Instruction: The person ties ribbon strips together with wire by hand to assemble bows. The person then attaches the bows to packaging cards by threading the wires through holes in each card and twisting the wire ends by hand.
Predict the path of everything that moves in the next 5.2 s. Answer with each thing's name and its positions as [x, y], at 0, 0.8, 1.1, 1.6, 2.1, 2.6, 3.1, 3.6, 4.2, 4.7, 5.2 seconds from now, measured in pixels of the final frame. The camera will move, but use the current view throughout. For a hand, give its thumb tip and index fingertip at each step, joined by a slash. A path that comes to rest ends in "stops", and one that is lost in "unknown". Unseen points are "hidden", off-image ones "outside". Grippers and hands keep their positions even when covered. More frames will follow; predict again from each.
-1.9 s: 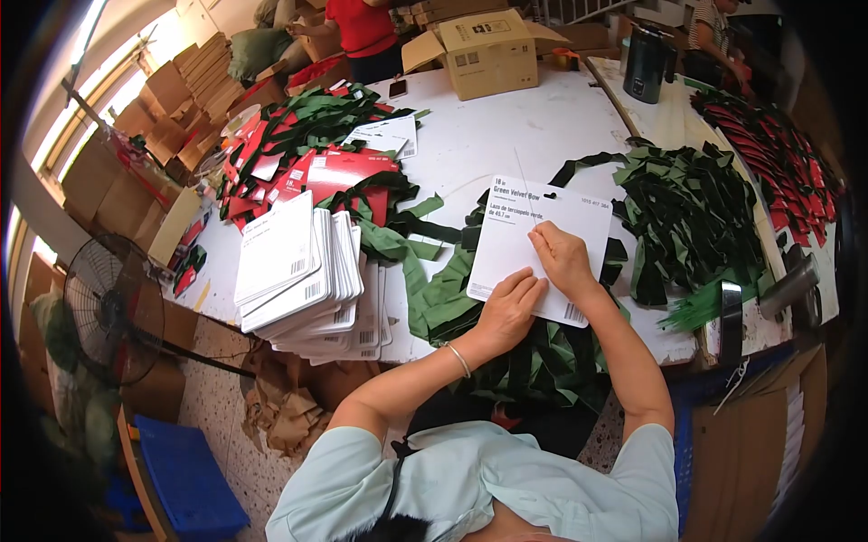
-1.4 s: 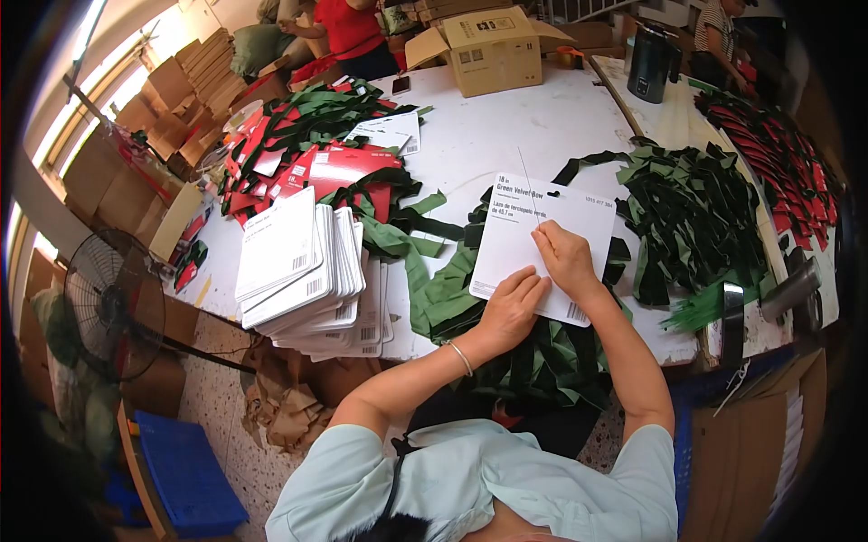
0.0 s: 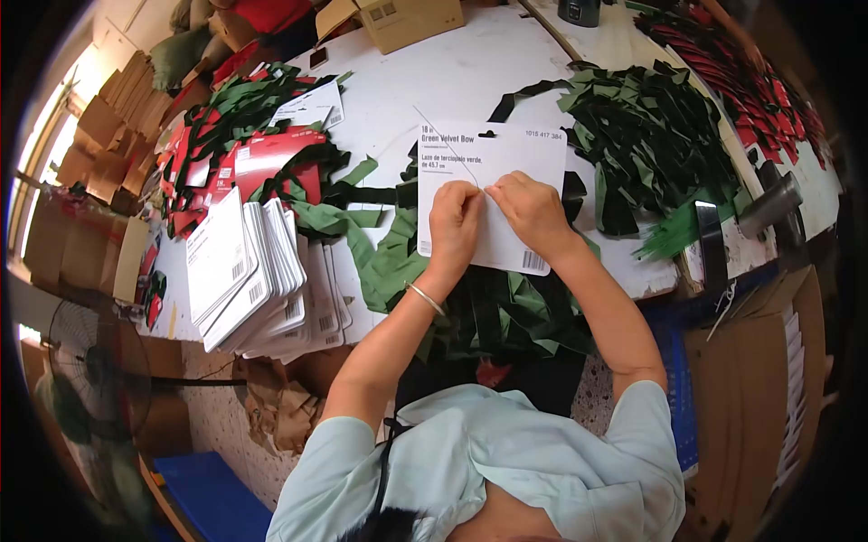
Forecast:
thin green wire tie: [475, 180] [474, 203] [479, 220] [491, 207] [469, 195] [479, 196] [482, 203] [480, 197] [480, 201] stops
left hand: [480, 199]/[476, 197] [470, 193]/[473, 205] [483, 208]/[477, 210] [485, 215]/[480, 220] [486, 222]/[486, 217] [486, 216]/[483, 215] [484, 216]/[484, 213] [477, 209]/[479, 205] stops
right hand: [498, 191]/[503, 194] [484, 213]/[481, 206] [482, 242]/[476, 237] [499, 202]/[506, 202] [487, 205]/[479, 191] [495, 200]/[488, 193] [502, 218]/[505, 213] [486, 200]/[501, 203] [496, 200]/[498, 196] [503, 202]/[506, 198] [498, 207]/[511, 210]

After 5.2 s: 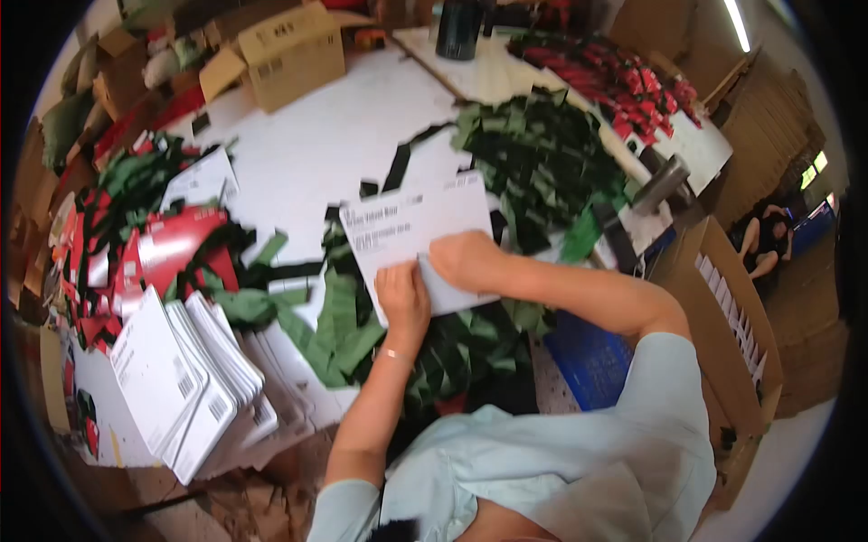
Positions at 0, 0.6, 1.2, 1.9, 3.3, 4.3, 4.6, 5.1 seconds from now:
red and white packaging card: [423, 249] [420, 251] [423, 253] [273, 263] [231, 244] [249, 238] stops
green velvet bow: hidden hidden hidden [263, 236] [232, 241] [252, 228] stops
green velvet bow: hidden hidden hidden hidden [412, 248] [414, 256] [421, 274] [431, 302]
left hand: [412, 267]/[414, 265] [413, 270]/[414, 265] [437, 310]/[415, 279] [252, 298]/[249, 276] [261, 241]/[239, 236] [391, 273]/[386, 257] [392, 280]/[398, 269] [402, 320]/[388, 301]
right hand: [434, 259]/[446, 258] [436, 256]/[441, 253] [473, 220]/[482, 206] [395, 297]/[394, 271] [456, 265]/[444, 246] [459, 259]/[459, 239] [452, 281]/[452, 266] [461, 309]/[464, 300]

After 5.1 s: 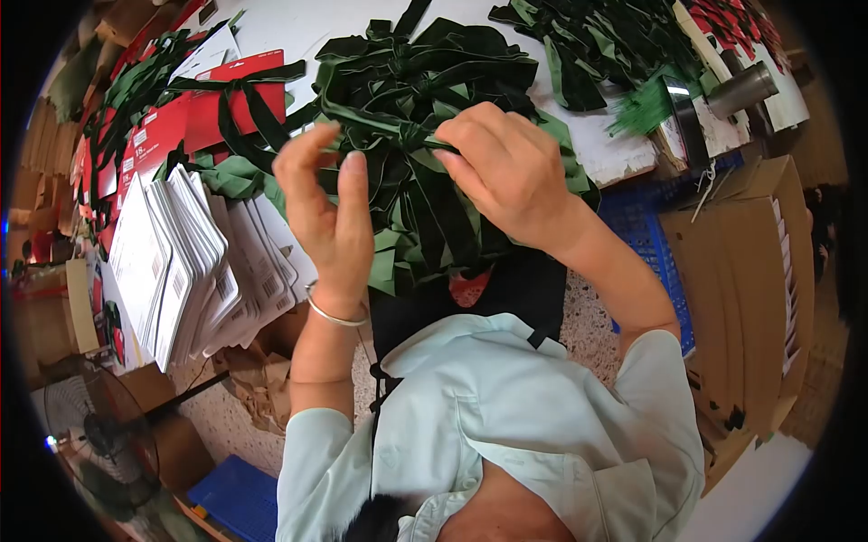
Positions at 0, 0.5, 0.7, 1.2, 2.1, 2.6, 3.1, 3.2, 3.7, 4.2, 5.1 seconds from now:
green velvet bow: [407, 135] [406, 121] [394, 113] [398, 130] [396, 132] [383, 124] [412, 161] [419, 169] [430, 179] [447, 156] [355, 78]
left hand: [361, 159]/[340, 131] [416, 132]/[425, 130] [391, 121]/[414, 127] [394, 135]/[409, 145] [383, 130]/[404, 144] [372, 124]/[392, 133] [406, 175]/[424, 164] [413, 181]/[427, 167] [432, 191]/[439, 172] [443, 166]/[442, 162] [322, 80]/[323, 71]
right hand: [455, 150]/[454, 133] [470, 84]/[461, 53] [464, 123]/[467, 89] [441, 135]/[436, 134] [429, 189]/[432, 162] [447, 295]/[445, 286] [461, 136]/[443, 145] [459, 158]/[439, 179] [453, 197]/[447, 195] [493, 123]/[478, 104] [416, 94]/[410, 55]

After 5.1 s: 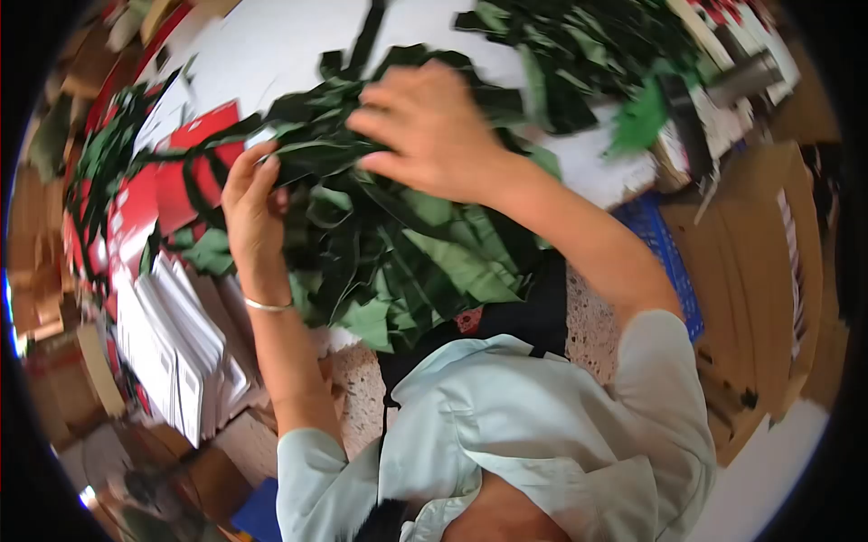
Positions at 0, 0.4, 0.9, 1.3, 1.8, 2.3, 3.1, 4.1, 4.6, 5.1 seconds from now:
green velvet bow: [305, 152] [343, 136] [395, 133] [392, 135] [383, 121] [363, 131] [371, 141] stops
left hand: [272, 157]/[272, 143] [272, 166]/[257, 147] [390, 145]/[387, 126] [389, 147]/[384, 126] [372, 141]/[371, 123] [368, 151]/[352, 126] [366, 160]/[356, 135] stops
right hand: [376, 163]/[358, 120] [365, 166]/[356, 133] [625, 192]/[629, 183] [625, 179]/[622, 168] [398, 381]/[403, 376] [397, 158]/[378, 146] [404, 133]/[405, 129] [409, 129]/[416, 131] [385, 132]/[392, 131] [392, 133]/[399, 131]

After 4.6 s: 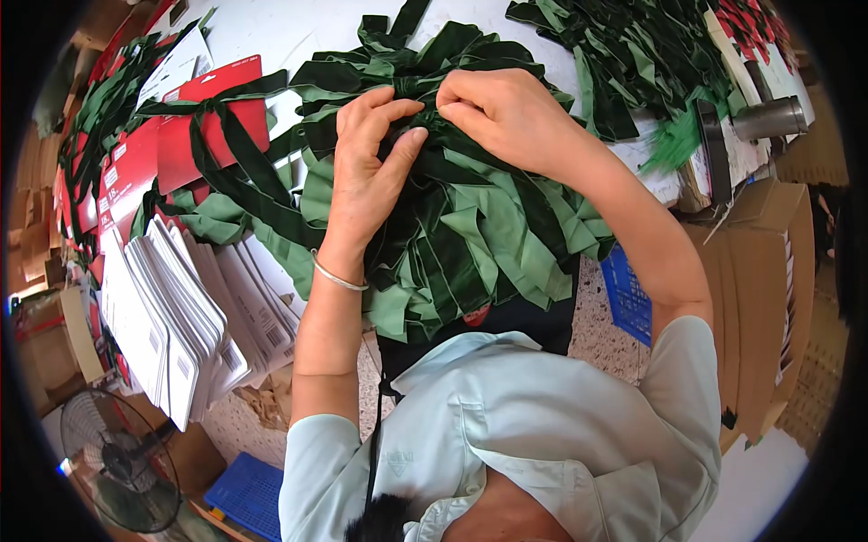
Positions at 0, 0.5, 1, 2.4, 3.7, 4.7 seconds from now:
left hand: [416, 134]/[412, 109] [415, 132]/[409, 108] [409, 129]/[402, 108] [313, 94]/[300, 96] [401, 99]/[415, 95] [421, 103]/[427, 90]
right hand: [450, 109]/[454, 109] [457, 111]/[463, 111] [463, 112]/[465, 111] [464, 115]/[466, 111] [479, 130]/[478, 126] [441, 107]/[436, 101]

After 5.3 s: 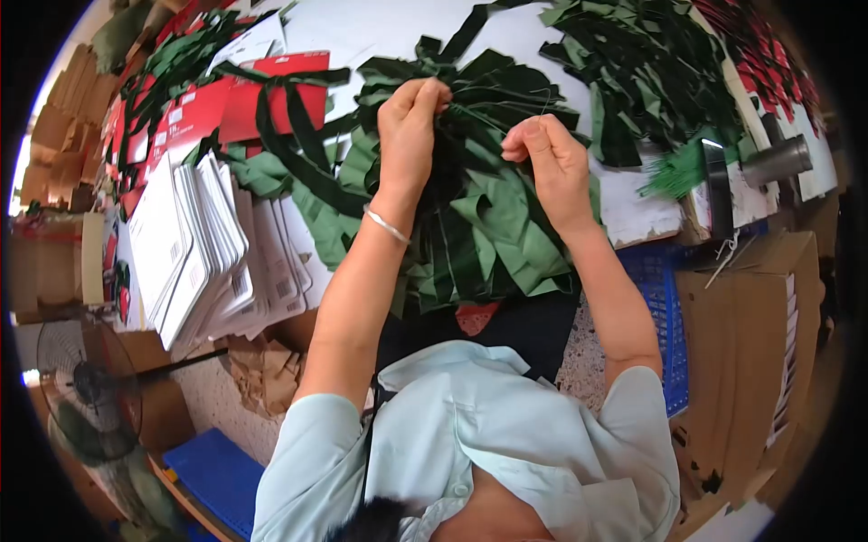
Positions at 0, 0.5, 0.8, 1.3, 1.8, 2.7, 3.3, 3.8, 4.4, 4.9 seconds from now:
green velvet bow: [450, 111] [481, 109] [480, 102] [475, 101] [451, 105] [451, 105] hidden hidden hidden hidden
thin green wire tie: [540, 108] [537, 70] [484, 24] [443, 45] [470, 27] [453, 52] [339, 123] [330, 138] hidden hidden
red and white packaging card: [157, 234] [157, 234] [157, 234] [157, 234] [157, 234] [143, 244] [271, 145] [271, 137] [444, 149] [461, 141]
left hand: [432, 83]/[447, 93] [475, 122]/[485, 108] [473, 120]/[481, 110] [475, 127]/[478, 113] [356, 189]/[334, 144] [159, 290]/[149, 272] [268, 208]/[262, 191] [261, 211]/[241, 188] [426, 197]/[441, 158] [473, 184]/[468, 179]
right hand: [529, 125]/[515, 141] [577, 22]/[557, 51] outside [438, 47]/[425, 46] [476, 44]/[459, 47] [483, 70]/[458, 63] [377, 140]/[374, 134] [366, 149]/[369, 145] [534, 86]/[545, 47] [463, 97]/[470, 98]

